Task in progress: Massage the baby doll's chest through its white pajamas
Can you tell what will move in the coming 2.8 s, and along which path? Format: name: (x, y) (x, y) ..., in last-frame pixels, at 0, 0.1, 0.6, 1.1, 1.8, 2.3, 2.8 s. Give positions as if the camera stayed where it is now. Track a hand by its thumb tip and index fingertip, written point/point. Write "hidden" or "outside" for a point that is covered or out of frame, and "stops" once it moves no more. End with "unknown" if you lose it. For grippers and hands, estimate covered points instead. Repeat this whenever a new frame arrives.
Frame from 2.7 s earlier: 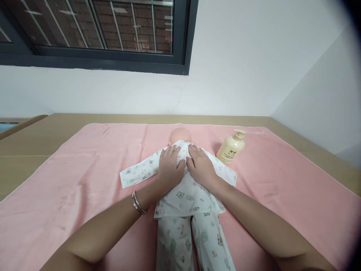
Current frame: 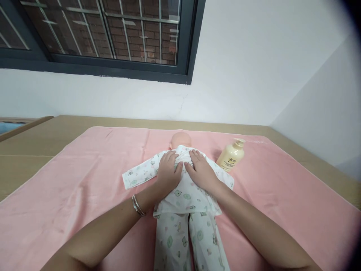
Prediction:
left hand: (180, 162)/(180, 156) (179, 162)/(179, 152) (177, 161)/(176, 149) (179, 162)/(178, 152) (196, 176)/(200, 160) (214, 128)/(223, 132) (213, 141)/(222, 147)
right hand: (187, 162)/(189, 151) (189, 161)/(190, 148) (184, 167)/(181, 154) (186, 171)/(178, 162) (208, 154)/(201, 145) (246, 144)/(236, 141) (240, 144)/(235, 145)

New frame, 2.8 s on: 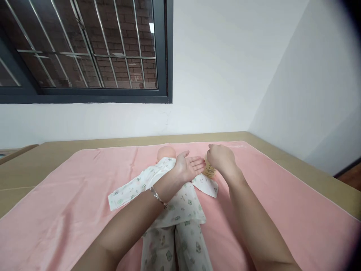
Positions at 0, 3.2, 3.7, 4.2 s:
left hand: (191, 152)/(201, 157) (150, 197)/(169, 173) unknown

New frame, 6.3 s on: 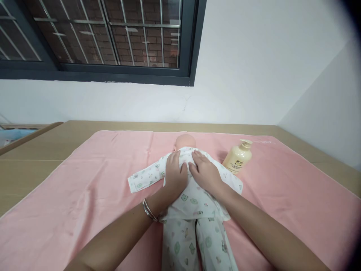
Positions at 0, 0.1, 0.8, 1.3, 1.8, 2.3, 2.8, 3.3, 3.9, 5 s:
left hand: (183, 163)/(182, 152) (185, 165)/(186, 155) (183, 160)/(182, 151) (187, 164)/(185, 165) (187, 162)/(185, 155) (187, 162)/(185, 153) (187, 165)/(189, 158) (184, 161)/(184, 156) (183, 160)/(184, 154) (191, 165)/(190, 164)

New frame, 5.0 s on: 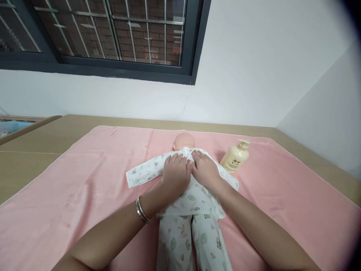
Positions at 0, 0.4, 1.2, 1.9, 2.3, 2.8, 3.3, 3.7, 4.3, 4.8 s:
left hand: (189, 162)/(188, 161) (185, 157)/(184, 154) (183, 158)/(184, 152) (183, 158)/(184, 152) (183, 158)/(183, 152) (191, 164)/(185, 158) (197, 169)/(190, 159) (189, 163)/(186, 154) (181, 157)/(186, 152) (176, 159)/(177, 149)

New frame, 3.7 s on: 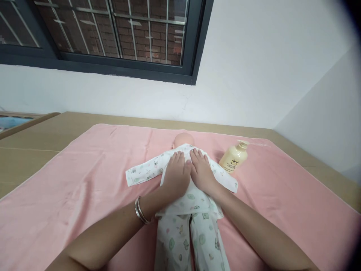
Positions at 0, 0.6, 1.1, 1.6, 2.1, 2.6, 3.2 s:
baby doll in white patterned pajamas: (186, 193) (186, 192) (186, 192) (187, 193) (186, 192) (189, 189) (191, 187)
left hand: (188, 162)/(186, 154) (180, 156)/(185, 152) (175, 158)/(177, 148) (175, 159)/(176, 148) (174, 158)/(175, 147) (184, 148)/(188, 141) (220, 130)/(229, 133)
right hand: (189, 163)/(189, 151) (188, 161)/(185, 152) (187, 166)/(184, 153) (185, 169)/(181, 157) (182, 172)/(177, 158) (198, 180)/(196, 155) (245, 147)/(237, 142)

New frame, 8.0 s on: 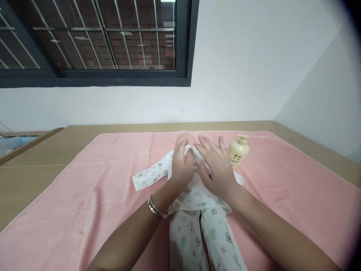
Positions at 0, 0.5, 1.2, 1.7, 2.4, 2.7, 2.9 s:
right hand: (200, 163)/(192, 147) (189, 162)/(181, 152) (187, 167)/(181, 156) (187, 160)/(184, 152) (188, 167)/(187, 154) (191, 159)/(190, 149) (193, 159)/(192, 154)

